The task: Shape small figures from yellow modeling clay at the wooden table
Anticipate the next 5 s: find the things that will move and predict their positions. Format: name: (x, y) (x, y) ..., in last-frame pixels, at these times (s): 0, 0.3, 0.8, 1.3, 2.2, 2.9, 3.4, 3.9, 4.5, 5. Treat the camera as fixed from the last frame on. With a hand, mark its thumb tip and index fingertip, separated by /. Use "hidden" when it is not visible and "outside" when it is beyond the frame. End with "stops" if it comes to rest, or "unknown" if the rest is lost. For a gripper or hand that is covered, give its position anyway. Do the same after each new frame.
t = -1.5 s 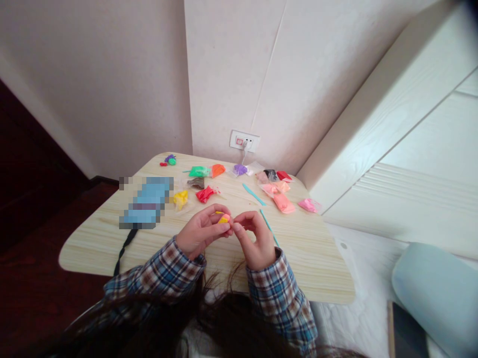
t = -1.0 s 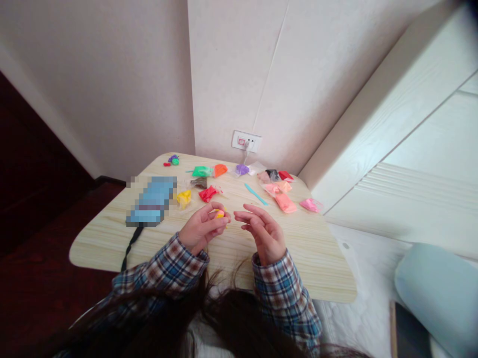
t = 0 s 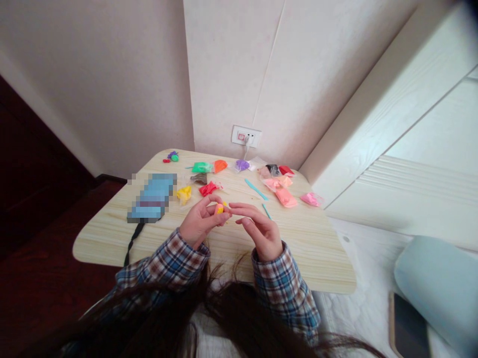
yellow and pink clay figure: (220, 209) (214, 209) (221, 209) (221, 211) (226, 222) (227, 216) (230, 216) (233, 221) stops
left hand: (235, 215)/(223, 205) (232, 211)/(221, 203) (235, 218)/(221, 205) (235, 218)/(222, 207) (241, 228)/(231, 217) (239, 225)/(239, 214) (240, 223)/(241, 217) (240, 227)/(242, 222) (241, 229)/(236, 220) (244, 231)/(235, 219)
right hand: (244, 218)/(232, 211) (240, 218)/(228, 210) (236, 218)/(229, 216) (234, 220)/(230, 220) (239, 224)/(238, 224) (247, 217)/(244, 217) (246, 219)/(243, 217) (247, 220)/(244, 219) stops

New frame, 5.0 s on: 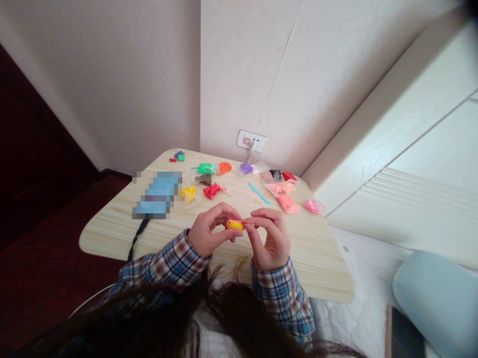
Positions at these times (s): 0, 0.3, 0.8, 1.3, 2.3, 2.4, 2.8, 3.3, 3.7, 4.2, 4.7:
yellow and pink clay figure: (235, 225) (235, 225) (234, 223) (234, 224) (232, 222) (232, 222) (232, 222) (231, 220) (225, 217) (228, 217) (219, 208)
left hand: (246, 234)/(238, 222) (246, 234)/(236, 222) (244, 233)/(236, 222) (244, 232)/(235, 222) (241, 229)/(234, 220) (241, 229)/(233, 220) (242, 228)/(234, 221) (238, 224)/(236, 219) (235, 217)/(235, 216) (236, 218)/(236, 216) (223, 206)/(226, 208)
right hand: (247, 225)/(244, 222) (247, 225)/(243, 223) (247, 226)/(241, 223) (248, 227)/(241, 223) (250, 228)/(242, 222) (250, 228)/(241, 222) (249, 229)/(241, 222) (250, 227)/(240, 221) (259, 220)/(249, 217) (245, 220)/(237, 219) (242, 223)/(237, 219)

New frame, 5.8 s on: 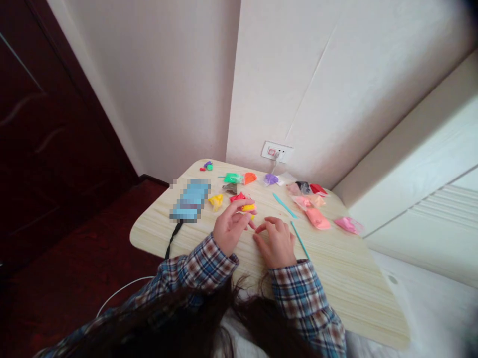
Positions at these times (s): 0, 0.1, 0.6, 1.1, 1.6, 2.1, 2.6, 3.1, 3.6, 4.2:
yellow and pink clay figure: (249, 208) (250, 210) (251, 211) (251, 212) (258, 222) (261, 228) (258, 226) (257, 224) stops
left hand: (252, 215)/(255, 206) (251, 212)/(256, 207) (252, 213)/(258, 204) (253, 219)/(255, 208) (259, 226)/(260, 215) (264, 234)/(260, 220) (262, 232)/(260, 216) (265, 234)/(264, 221) stops
right hand: (257, 236)/(258, 234) (258, 236)/(258, 234) (260, 234)/(256, 233) (263, 232)/(259, 232) (273, 229)/(268, 230) (273, 230)/(268, 231) (273, 230)/(270, 232) (269, 231)/(267, 233) (266, 232)/(265, 234) (267, 233)/(263, 234)

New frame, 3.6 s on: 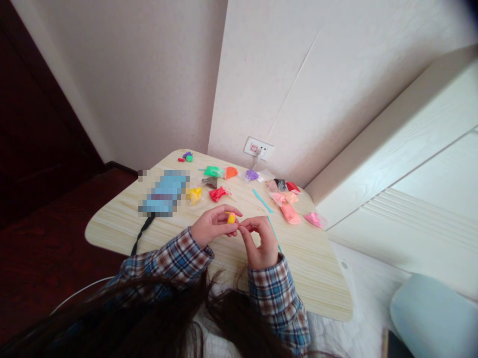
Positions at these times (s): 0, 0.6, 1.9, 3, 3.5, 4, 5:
right hand: (242, 227)/(241, 228) (242, 227)/(239, 228) (244, 227)/(240, 229) (252, 224)/(246, 222) (236, 230)/(235, 228) (238, 230)/(238, 228) (241, 229)/(239, 231)

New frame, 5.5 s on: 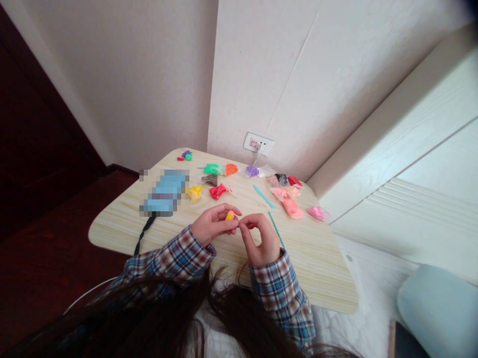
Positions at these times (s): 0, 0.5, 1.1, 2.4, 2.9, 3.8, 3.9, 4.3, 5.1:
yellow and pink clay figure: (230, 216) (226, 221) (227, 226) (233, 224) (233, 227) (236, 229) stops
left hand: (243, 223)/(239, 216) (246, 232)/(243, 223) (242, 235)/(244, 226) (244, 231)/(248, 214) (244, 236)/(250, 216) (246, 237)/(254, 217) stops
right hand: (243, 225)/(240, 226) (253, 222)/(251, 225) (248, 222)/(249, 226) (242, 226)/(240, 225) (241, 227)/(235, 224) (241, 227)/(239, 225) stops

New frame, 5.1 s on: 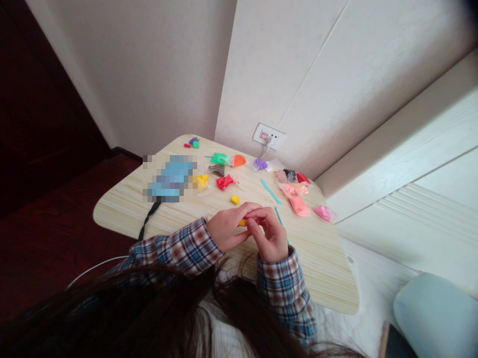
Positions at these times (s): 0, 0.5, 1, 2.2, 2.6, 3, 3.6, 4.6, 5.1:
yellow and pink clay figure: (243, 223) (232, 212) (229, 209) (229, 209) (229, 208) (229, 209) (230, 208) (237, 217) (237, 216)
left hand: (253, 231)/(262, 213) (254, 221)/(251, 198) (253, 218)/(247, 195) (252, 216)/(245, 196) (251, 216)/(244, 197) (251, 217)/(245, 197) (251, 218)/(248, 199) (249, 227)/(254, 205) (248, 226)/(254, 208)
right hand: (249, 221)/(246, 218) (257, 217)/(253, 217) (250, 220)/(250, 216) (253, 219)/(252, 220) (253, 218)/(250, 218) (253, 218)/(250, 219) (253, 219)/(250, 221) (262, 216)/(260, 214) (276, 216)/(277, 218)

